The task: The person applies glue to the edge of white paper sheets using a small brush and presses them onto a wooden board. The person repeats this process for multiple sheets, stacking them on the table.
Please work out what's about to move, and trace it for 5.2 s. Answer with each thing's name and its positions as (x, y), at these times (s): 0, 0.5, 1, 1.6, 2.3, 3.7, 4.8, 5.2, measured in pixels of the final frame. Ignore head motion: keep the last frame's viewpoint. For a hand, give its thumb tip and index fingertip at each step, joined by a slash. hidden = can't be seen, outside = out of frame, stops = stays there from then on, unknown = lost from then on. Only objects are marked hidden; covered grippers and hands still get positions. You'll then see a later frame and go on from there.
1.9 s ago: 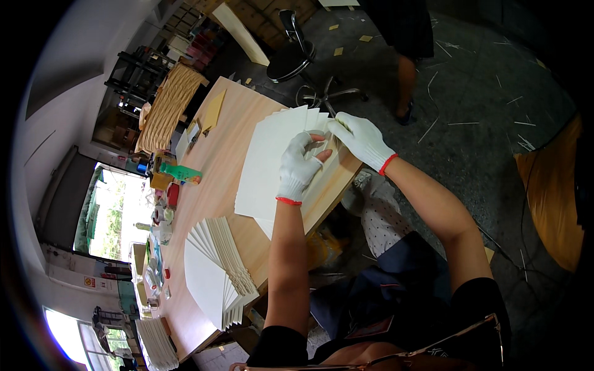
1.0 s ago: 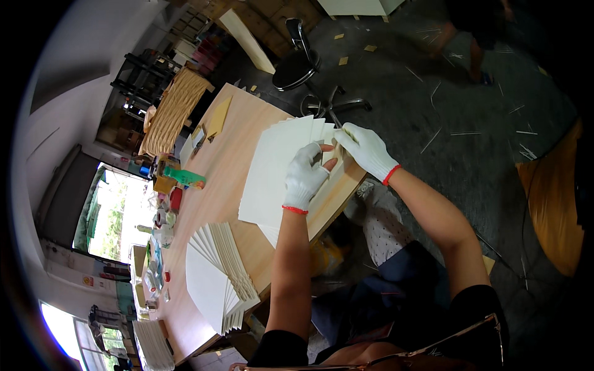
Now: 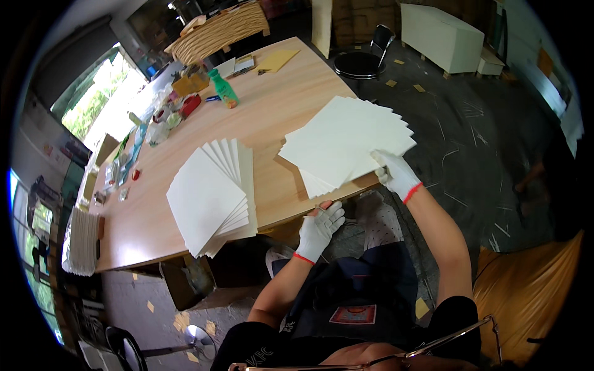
fanned bunch of white paper sheets: (345, 141) (347, 185) (194, 194) (204, 194) stops
left hand: (314, 206)/(330, 201) (319, 224)/(321, 217) (205, 214)/(196, 210) (199, 240)/(198, 229) (366, 142)/(368, 135) (371, 141)/(376, 133) (369, 147)/(371, 136) (376, 146)/(379, 136)
right hand: (372, 151)/(374, 153) (409, 202)/(397, 207) (389, 220)/(376, 216) (394, 215)/(381, 214) (389, 145)/(397, 145) (391, 132)/(392, 142) (386, 151)/(393, 145) (377, 162)/(384, 144)

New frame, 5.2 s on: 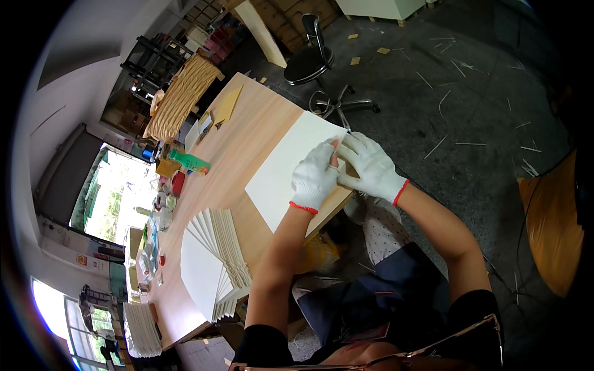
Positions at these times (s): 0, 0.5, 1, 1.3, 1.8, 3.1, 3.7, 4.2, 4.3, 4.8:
left hand: (335, 156)/(333, 142) (329, 148)/(322, 134) (330, 150)/(329, 139) (330, 154)/(331, 145) (339, 160)/(332, 145) (336, 162)/(337, 145) (335, 156)/(333, 140) (330, 154)/(333, 150) stops
right hand: (342, 174)/(341, 150) (352, 148)/(362, 140) (340, 131)/(349, 137) (344, 130)/(354, 141) (343, 130)/(355, 142) (346, 175)/(344, 153) (353, 148)/(363, 140) (343, 134)/(348, 137) (344, 132)/(352, 140) (345, 130)/(355, 143)

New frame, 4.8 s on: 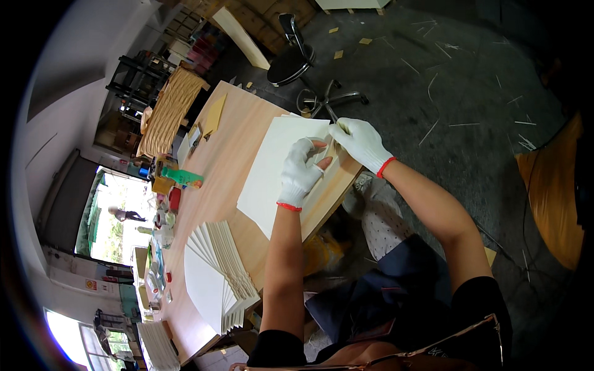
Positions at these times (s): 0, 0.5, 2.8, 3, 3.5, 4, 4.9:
left hand: (329, 161)/(322, 146) (318, 153)/(319, 141) (319, 153)/(320, 146) (321, 156)/(320, 148) stops
right hand: (331, 127)/(343, 140) (331, 130)/(342, 141) (331, 130)/(338, 134) (332, 130)/(339, 134) (333, 129)/(342, 136) (333, 129)/(343, 136) (337, 172)/(332, 148)

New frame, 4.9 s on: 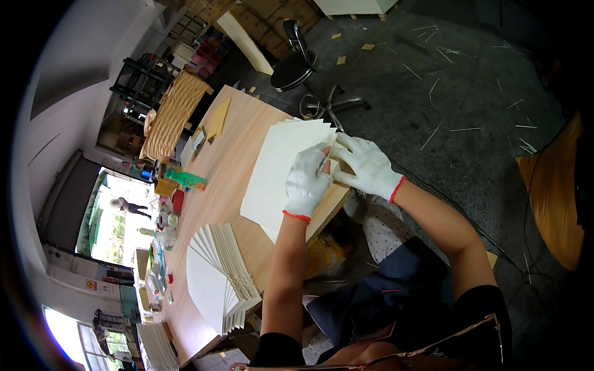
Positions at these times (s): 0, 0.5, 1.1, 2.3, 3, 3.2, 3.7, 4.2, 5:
fanned bunch of white paper sheets: (280, 176) (280, 176) (280, 176) (280, 175) (280, 177) (277, 180) (292, 175) (319, 222) (207, 280)
left hand: (326, 162)/(327, 148) (326, 157)/(323, 143) (320, 158)/(322, 151) (332, 162)/(327, 149) (323, 156)/(317, 134) (317, 154)/(308, 134) (315, 245)/(322, 236) (305, 270)/(306, 258) (223, 299)/(213, 296)
right hand: (339, 175)/(334, 152) (344, 146)/(354, 139) (334, 134)/(340, 139) (335, 134)/(345, 141) (342, 149)/(346, 131) (320, 147)/(320, 157) (306, 173)/(310, 175) (367, 208)/(361, 216) (364, 244)/(350, 244)

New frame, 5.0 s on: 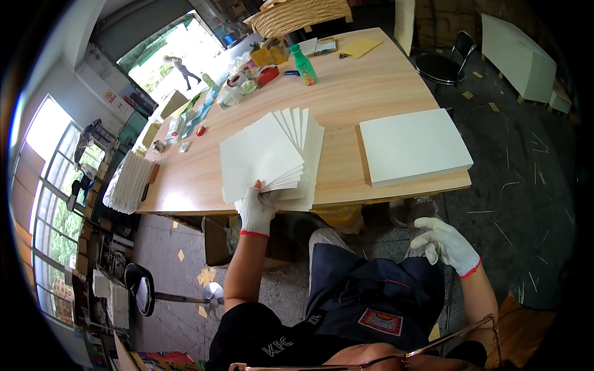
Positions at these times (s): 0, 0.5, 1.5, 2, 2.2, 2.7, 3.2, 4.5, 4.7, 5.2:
left hand: (258, 183)/(248, 174) (286, 227)/(291, 208) (438, 153)/(444, 147) (439, 160)/(444, 148) (439, 156)/(444, 145) (437, 159)/(441, 147) (439, 156)/(448, 145) (438, 150)/(444, 145) (439, 156)/(444, 147) (442, 150)/(447, 144)
right hand: (431, 232)/(418, 224) (455, 223)/(444, 219) (462, 143)/(460, 153) (464, 143)/(459, 156) (464, 143)/(459, 155) (465, 144)/(460, 155) (469, 148)/(467, 156) (465, 143)/(459, 155) stops

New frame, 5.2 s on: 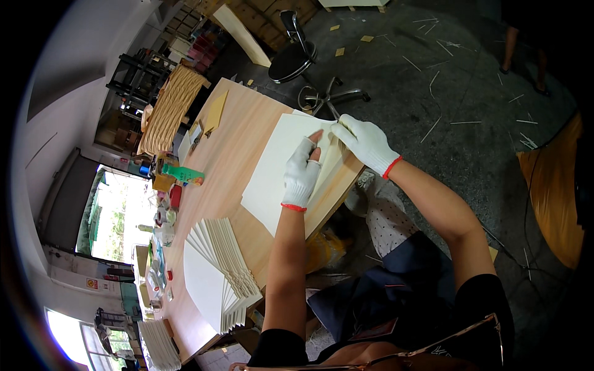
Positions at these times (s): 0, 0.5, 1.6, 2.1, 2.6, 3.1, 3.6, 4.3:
left hand: (323, 151)/(324, 139) (331, 159)/(326, 144) (325, 150)/(323, 137) (326, 150)/(323, 138) (333, 158)/(327, 141) (326, 157)/(327, 140) (326, 151)/(325, 138) (323, 151)/(326, 140)
right hand: (336, 126)/(346, 134) (336, 124)/(346, 134) (336, 124)/(342, 133) (336, 125)/(346, 136) (337, 124)/(347, 135) (343, 148)/(342, 135) (347, 139)/(358, 133) (337, 126)/(344, 132)

